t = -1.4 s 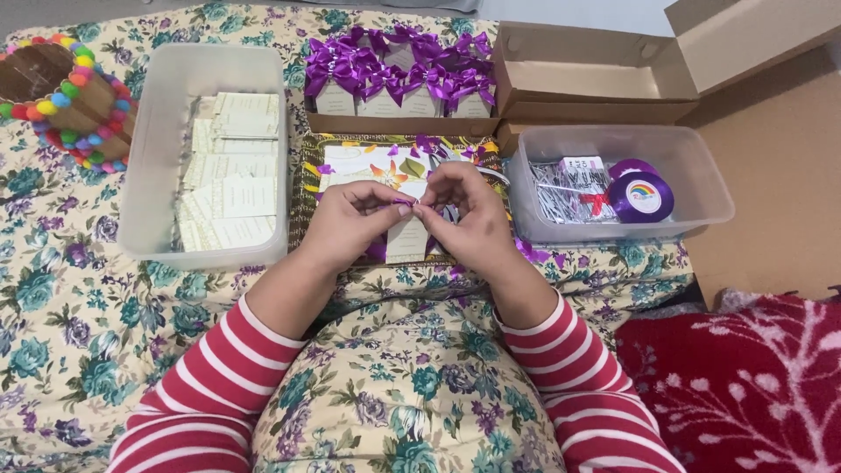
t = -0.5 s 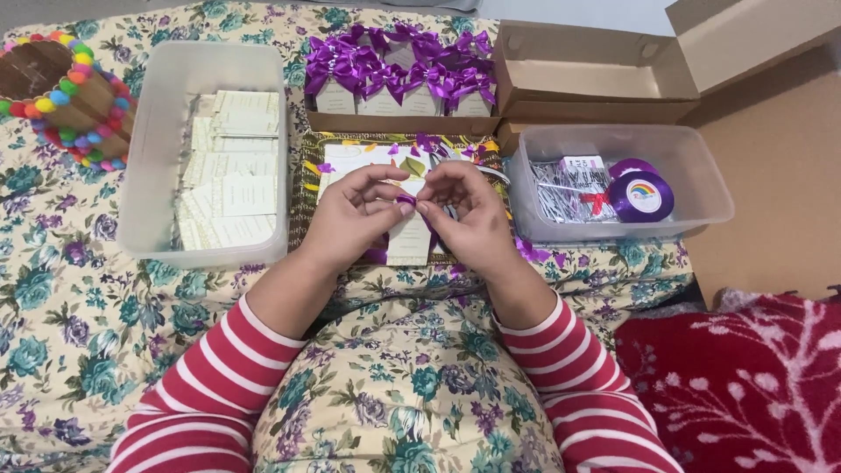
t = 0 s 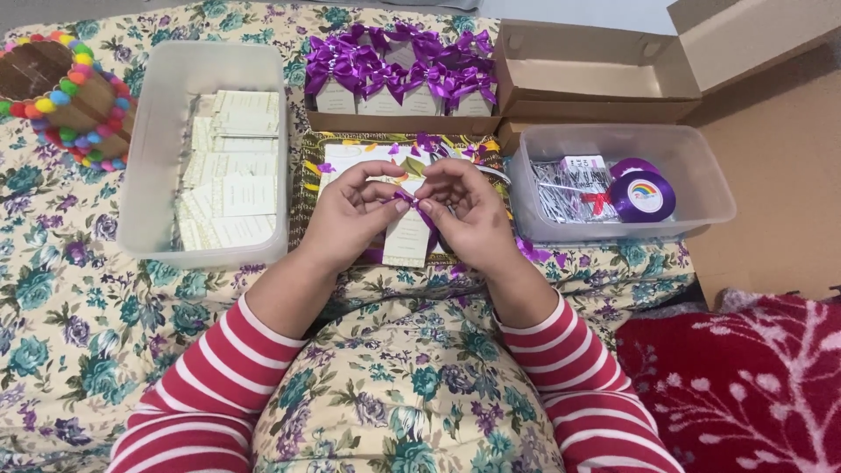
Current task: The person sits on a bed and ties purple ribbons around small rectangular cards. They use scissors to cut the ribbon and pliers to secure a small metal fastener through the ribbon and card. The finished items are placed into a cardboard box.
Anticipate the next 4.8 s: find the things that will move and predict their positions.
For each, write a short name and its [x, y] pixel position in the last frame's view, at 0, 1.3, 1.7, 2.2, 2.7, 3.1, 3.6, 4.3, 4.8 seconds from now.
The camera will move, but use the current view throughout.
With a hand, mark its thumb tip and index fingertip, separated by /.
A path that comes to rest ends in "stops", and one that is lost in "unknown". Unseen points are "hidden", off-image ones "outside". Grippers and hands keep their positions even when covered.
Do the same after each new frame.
left hand: [404, 209]/[401, 173] [401, 207]/[395, 170] [401, 209]/[396, 172] [408, 209]/[403, 175] [410, 214]/[405, 201] [417, 220]/[413, 209] [408, 212]/[404, 202] [406, 217]/[405, 204] [404, 201]/[410, 203]
right hand: [421, 202]/[426, 168] [419, 206]/[407, 181] [429, 197]/[418, 179] [419, 205]/[418, 199] [437, 189]/[427, 200] [428, 200]/[423, 201] [427, 188]/[420, 190] [432, 199]/[428, 194] [424, 194]/[419, 195]

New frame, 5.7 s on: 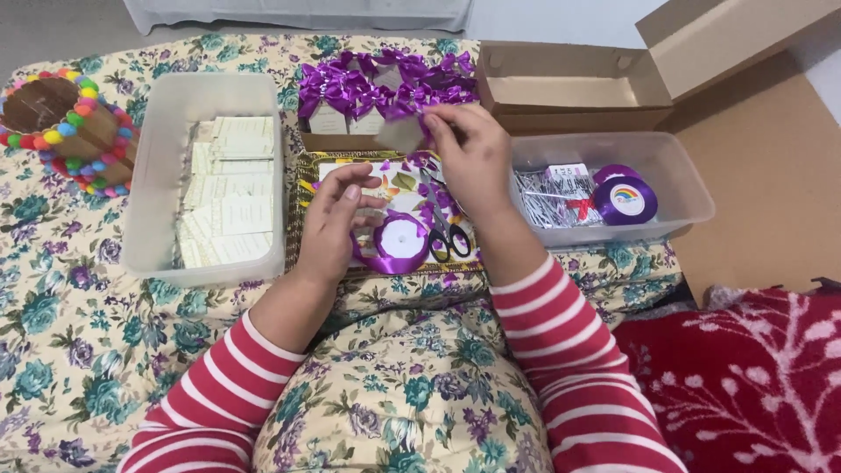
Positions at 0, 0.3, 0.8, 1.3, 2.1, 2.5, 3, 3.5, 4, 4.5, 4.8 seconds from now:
small cream card with purple bow: [402, 131] [376, 106] [381, 106] [375, 116] stops
purple ribbon spool with white center: [401, 239] [401, 239] [401, 239] [401, 239] [397, 242] [404, 240] [404, 240] [404, 240] [404, 240] [385, 249] [390, 252]
length of purple satin ribbon: hidden hidden hidden hidden hidden [391, 210] [408, 205] [409, 204] [385, 187] [406, 201] [417, 221]
left hand: [355, 187]/[371, 170] [356, 188]/[367, 172] [357, 189]/[367, 176] [357, 188]/[370, 179] [306, 188]/[322, 166] [382, 220]/[387, 178] [398, 213]/[398, 192] [413, 236]/[411, 206] [394, 211]/[385, 206] [400, 221]/[393, 209] [411, 237]/[410, 203]
right hand: [429, 119]/[423, 113] [390, 99]/[387, 92] [401, 98]/[381, 85] [402, 133]/[371, 108] [380, 283]/[379, 256] [408, 210]/[408, 205] [418, 202]/[418, 193] [417, 198]/[417, 192] [443, 223]/[424, 191] [433, 208]/[428, 182] [426, 204]/[435, 179]

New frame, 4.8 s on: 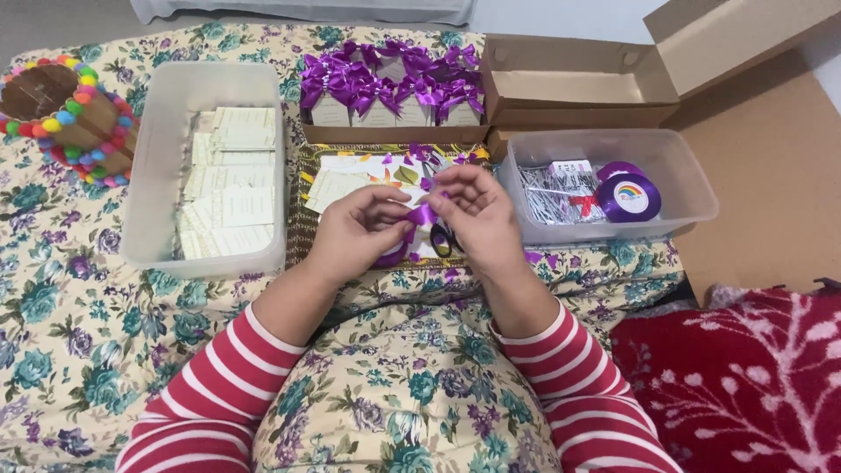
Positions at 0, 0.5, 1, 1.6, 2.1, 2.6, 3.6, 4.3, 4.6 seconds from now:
black-handled scissors: [438, 223] [438, 223] [438, 223] [438, 223] [438, 223] [438, 223] [441, 198] [453, 251] [456, 245]
length of purple satin ribbon: [419, 215] [431, 208] [434, 212] [437, 211] [433, 219] [433, 212] [388, 171] [407, 179] [411, 184]
left hand: [413, 231]/[412, 198] [417, 227]/[417, 195] [422, 231]/[421, 221] [418, 233]/[421, 203] [418, 243]/[426, 202] [416, 241]/[428, 226] [392, 214]/[389, 179] [395, 234]/[402, 197] [401, 237]/[406, 198]
right hand: [429, 199]/[438, 174] [450, 186]/[466, 163] [448, 196]/[465, 160] [456, 188]/[474, 154] [446, 191]/[454, 153] [442, 178]/[447, 142] [455, 241]/[453, 209] [468, 296]/[455, 263] [472, 294]/[459, 262]

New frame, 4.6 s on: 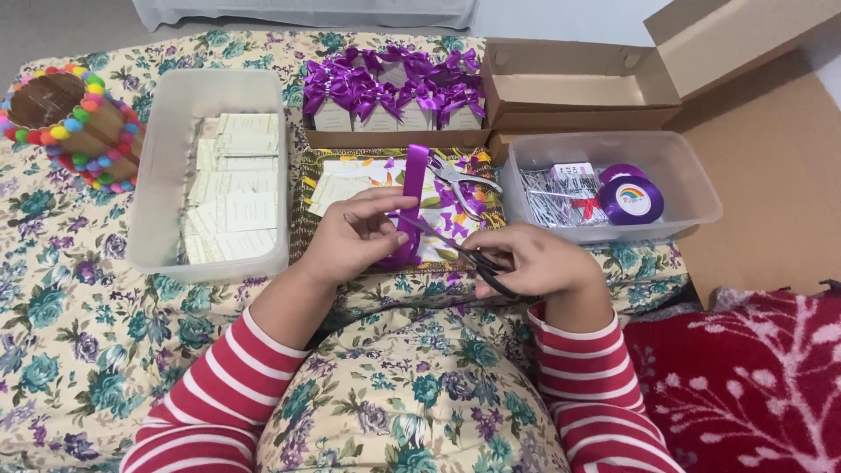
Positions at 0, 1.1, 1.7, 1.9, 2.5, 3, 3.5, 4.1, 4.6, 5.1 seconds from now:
black-handled scissors: [457, 247] [521, 188] [506, 180] [468, 238] [452, 263] [448, 262] [446, 264] [452, 255] [442, 201] [426, 190]
length of purple satin ribbon: [413, 187] [436, 235] [419, 210] [407, 195] [423, 214] [422, 221] [423, 224] [403, 190] [390, 175] [422, 216]
left hand: [402, 239]/[408, 201] [412, 270]/[434, 240] [409, 241]/[417, 214] [398, 235]/[402, 206] [408, 259]/[416, 222] [410, 258]/[420, 223] [411, 261]/[422, 227] [405, 244]/[406, 195] [393, 207]/[391, 186] [418, 240]/[416, 199]
right hand: [473, 296]/[461, 263] [456, 199]/[486, 196] [469, 208]/[483, 186] [458, 280]/[463, 259] [457, 304]/[445, 279] [459, 302]/[439, 270] [452, 303]/[430, 269] [458, 297]/[448, 260] [449, 236]/[457, 229] [436, 216]/[439, 184]

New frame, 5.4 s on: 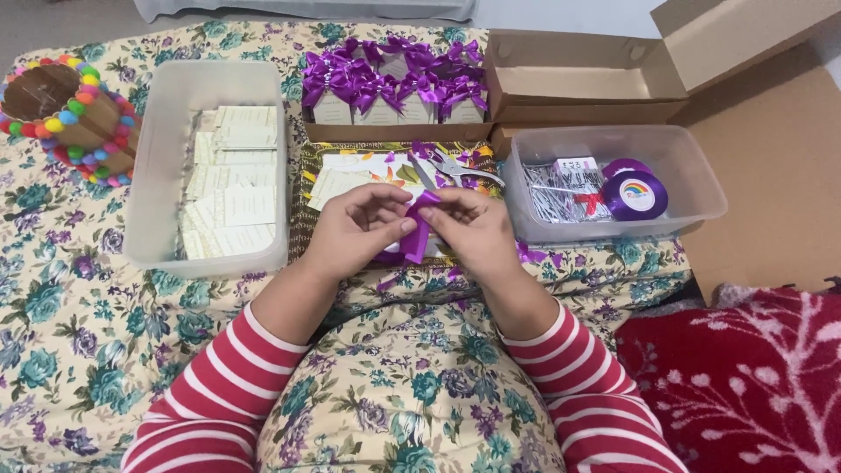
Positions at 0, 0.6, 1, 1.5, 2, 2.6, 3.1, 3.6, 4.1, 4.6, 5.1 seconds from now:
length of purple satin ribbon: [418, 223] [408, 210] [409, 217] [409, 215] [405, 212] [411, 224] [415, 212] [416, 211] [415, 213] [415, 226] [418, 226]
left hand: [415, 228]/[409, 196] [399, 212]/[399, 210] [405, 218]/[401, 205] [405, 230]/[397, 210] [406, 227]/[398, 204] [401, 213]/[407, 191] [400, 199]/[396, 190] [404, 205]/[395, 196] [403, 208]/[389, 199] [415, 224]/[418, 217] [416, 223]/[417, 207]
right hand: [425, 213]/[425, 195] [429, 217]/[433, 210] [428, 228]/[426, 216] [418, 212]/[433, 202] [418, 224]/[429, 190] [429, 228]/[422, 205] [417, 237]/[427, 199] [430, 216]/[436, 195] [433, 219]/[435, 197] [436, 225]/[433, 207] [444, 223]/[434, 221]

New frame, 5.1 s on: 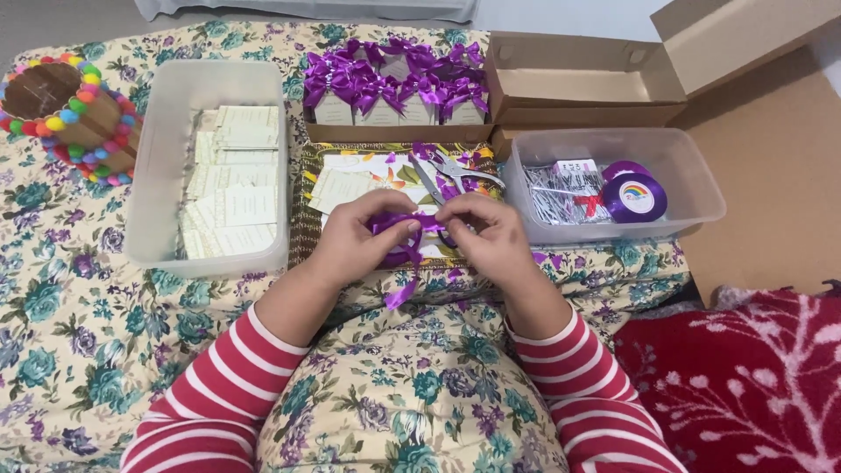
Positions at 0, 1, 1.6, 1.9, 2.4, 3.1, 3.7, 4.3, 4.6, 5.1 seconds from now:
black-handled scissors: [432, 191] [432, 191] [432, 191] [432, 191] [436, 201] [444, 199] [442, 238] stops
left hand: [417, 223]/[418, 207] [420, 231]/[422, 216] [415, 226]/[417, 219] [414, 230]/[415, 222] [414, 223]/[415, 218] [405, 218]/[406, 215] [406, 227]/[405, 223] stops
right hand: [445, 224]/[435, 221] [435, 226]/[427, 218] [436, 221]/[425, 218] [432, 225]/[426, 214] [444, 220]/[440, 201] [456, 235]/[462, 213] [460, 288]/[447, 246] [453, 284]/[438, 250] stops

